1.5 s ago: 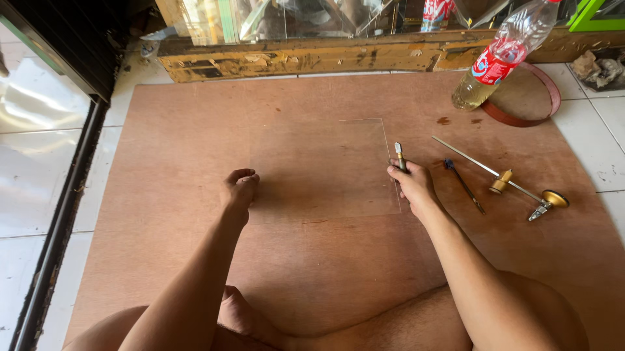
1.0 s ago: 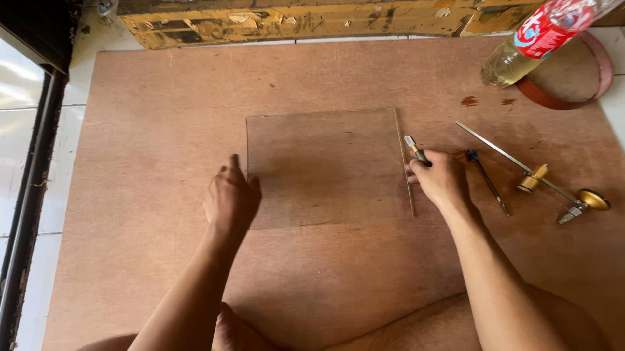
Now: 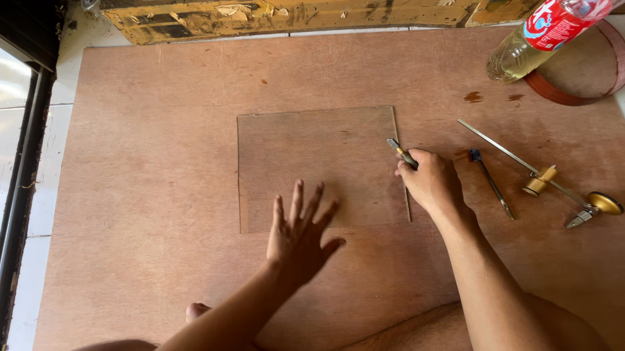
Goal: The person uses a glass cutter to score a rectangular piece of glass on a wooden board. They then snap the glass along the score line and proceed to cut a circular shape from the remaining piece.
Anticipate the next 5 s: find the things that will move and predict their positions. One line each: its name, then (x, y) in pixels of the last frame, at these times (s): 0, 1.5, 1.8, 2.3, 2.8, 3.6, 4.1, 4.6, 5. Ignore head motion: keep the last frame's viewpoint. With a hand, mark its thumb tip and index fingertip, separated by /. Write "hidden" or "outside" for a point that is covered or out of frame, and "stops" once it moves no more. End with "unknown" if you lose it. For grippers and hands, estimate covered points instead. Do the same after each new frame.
rectangular clear glass pane: (320, 168) (324, 137) stops
pen-style glass cutter with brass collar: (404, 156) (454, 140) (449, 142) stops
left hand: (347, 244)/(335, 202) (220, 139)/(219, 126) (223, 143)/(221, 130) (220, 133)/(220, 117) (220, 130)/(221, 112) (218, 126)/(220, 107) (219, 129)/(221, 111) (219, 132)/(220, 113) (223, 134)/(223, 115)
right hand: (400, 163)/(398, 163) (437, 126)/(431, 114) (433, 126)/(426, 115) (433, 127)/(429, 116) (434, 126)/(434, 120) stops

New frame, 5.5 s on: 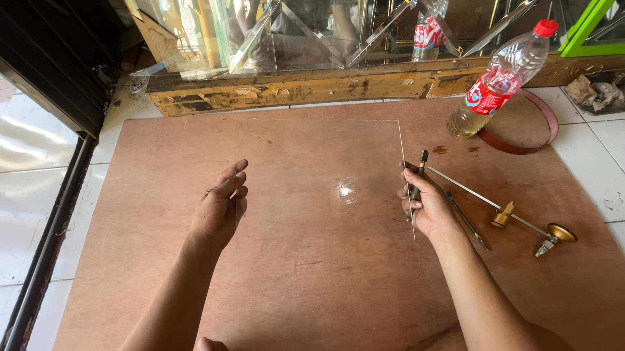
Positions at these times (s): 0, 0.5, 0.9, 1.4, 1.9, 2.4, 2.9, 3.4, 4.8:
rectangular clear glass pane: (320, 181) (320, 185) (319, 188) (322, 211) (318, 210) (318, 210) (318, 210) (318, 210) (308, 211)
pen-style glass cutter with brass collar: (417, 183) (416, 184) (412, 186) (399, 189) (394, 258) (379, 257) (370, 251) (369, 265) (402, 248)
left hand: (243, 176)/(243, 162) (245, 176)/(244, 164) (248, 184)/(246, 173) (260, 208)/(240, 204) (308, 247)/(311, 218) (307, 249)/(310, 220) (307, 249)/(310, 220) (307, 251)/(309, 221) (243, 233)/(247, 238)
right hand: (403, 171)/(404, 167) (401, 173)/(403, 168) (396, 176)/(396, 169) (390, 194)/(389, 187) (384, 255)/(384, 259) (377, 261)/(378, 262) (374, 252)/(372, 255) (375, 263)/(373, 267) (387, 247)/(390, 244)

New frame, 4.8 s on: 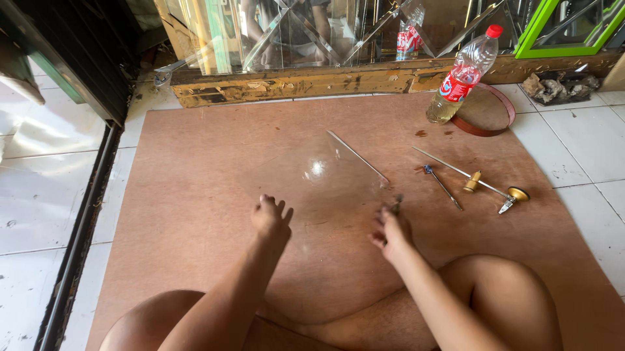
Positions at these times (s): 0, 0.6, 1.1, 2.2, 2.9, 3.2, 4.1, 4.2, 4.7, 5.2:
rectangular clear glass pane: (314, 185) (322, 197) (327, 195) (332, 193) (330, 188) (327, 171) (323, 171) (323, 171) (324, 171) (328, 171)
pen-style glass cutter with brass collar: (395, 208) (383, 207) (388, 206) (398, 192) (396, 200) (397, 193) (391, 187) (391, 188) (393, 184) (383, 182)
left hand: (264, 197)/(264, 205) (319, 248)/(331, 258) (318, 242)/(334, 246) (294, 207)/(289, 209) (283, 196)/(284, 205) (280, 181)/(280, 193) (274, 179)/(276, 192) (274, 180)/(276, 191) (276, 178)/(276, 188) (280, 180)/(280, 190)
right hand: (384, 206)/(386, 206) (370, 205)/(366, 204) (375, 204)/(374, 203) (386, 194)/(385, 192) (379, 198)/(379, 191) (381, 192)/(379, 183) (379, 187)/(374, 177) (379, 187)/(374, 177) (375, 185)/(376, 178) (352, 202)/(380, 187)

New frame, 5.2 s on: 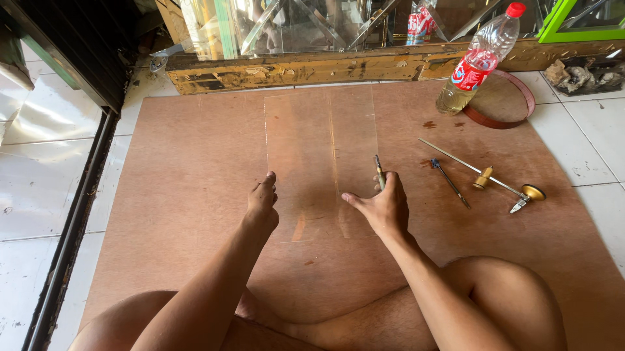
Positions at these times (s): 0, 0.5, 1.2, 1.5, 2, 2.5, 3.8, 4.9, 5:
rectangular clear glass pane: (323, 164) (320, 168) (321, 167) (320, 172) (321, 179) (320, 182) (320, 182) (290, 186) (284, 187)
pen-style glass cutter with brass collar: (381, 176) (378, 178) (381, 179) (379, 181) (380, 181) (349, 222) (390, 186) stops
left hand: (272, 173)/(272, 183) (268, 177)/(268, 188) (269, 178)/(273, 186) (274, 182)/(276, 190) (303, 185)/(281, 192) (309, 222)/(303, 199) (293, 185)/(278, 181) (260, 205)/(268, 205) (259, 214)/(263, 215)
right hand: (347, 197)/(378, 182) (367, 179)/(369, 190) (372, 180)/(370, 185) (374, 183)/(372, 186) (375, 182)/(380, 180) (352, 227)/(347, 223) (384, 195)/(383, 192) stops

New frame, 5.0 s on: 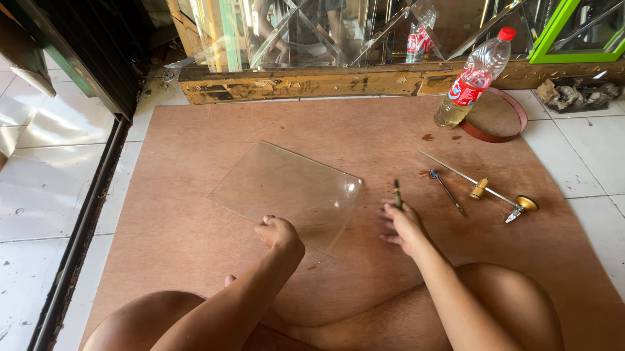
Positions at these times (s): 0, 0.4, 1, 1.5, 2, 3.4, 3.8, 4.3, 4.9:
rectangular clear glass pane: (291, 195) (320, 195) (322, 191) (323, 197) (328, 176) (326, 180) (324, 177) (321, 176) (319, 173)
pen-style glass cutter with brass collar: (397, 197) (401, 192) (415, 186) (399, 187) (414, 181) (409, 178) (409, 174) stops
left hand: (267, 220)/(270, 222) (321, 241)/(326, 243) (279, 195)/(259, 190) (270, 185)/(266, 197) (262, 171)/(262, 175) (258, 179)/(258, 180) (255, 177)/(255, 177) stops
right hand: (385, 203)/(384, 199) (389, 200)/(384, 195) (401, 191)/(401, 187) (386, 193)/(388, 192) (396, 180)/(396, 174) (395, 175)/(391, 162) (395, 174)/(391, 158) (393, 173)/(388, 157) (390, 174)/(387, 158)

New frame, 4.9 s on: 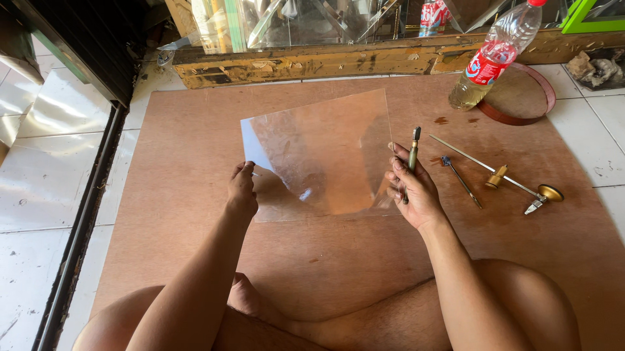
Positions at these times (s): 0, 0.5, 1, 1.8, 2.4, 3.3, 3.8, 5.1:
rectangular clear glass pane: (320, 161) (326, 160) (326, 160) (328, 168) (321, 172) (321, 172) (321, 172) (323, 181)
pen-style glass cutter with brass collar: (412, 160) (415, 155) (412, 154) (405, 158) (367, 215) (361, 210) hidden (411, 176)
left hand: (249, 163)/(251, 162) (267, 167)/(251, 163) (328, 256)/(316, 207) (290, 177)/(284, 191) (315, 210)/(318, 190) (315, 210)/(317, 191) (314, 211)/(316, 192) (260, 170)/(267, 174)
right hand: (394, 163)/(392, 145) (397, 156)/(395, 141) (394, 156)/(393, 142) (389, 161)/(389, 151) (372, 219)/(368, 213) (367, 210)/(365, 212) (362, 205)/(362, 215) (398, 183)/(394, 183)

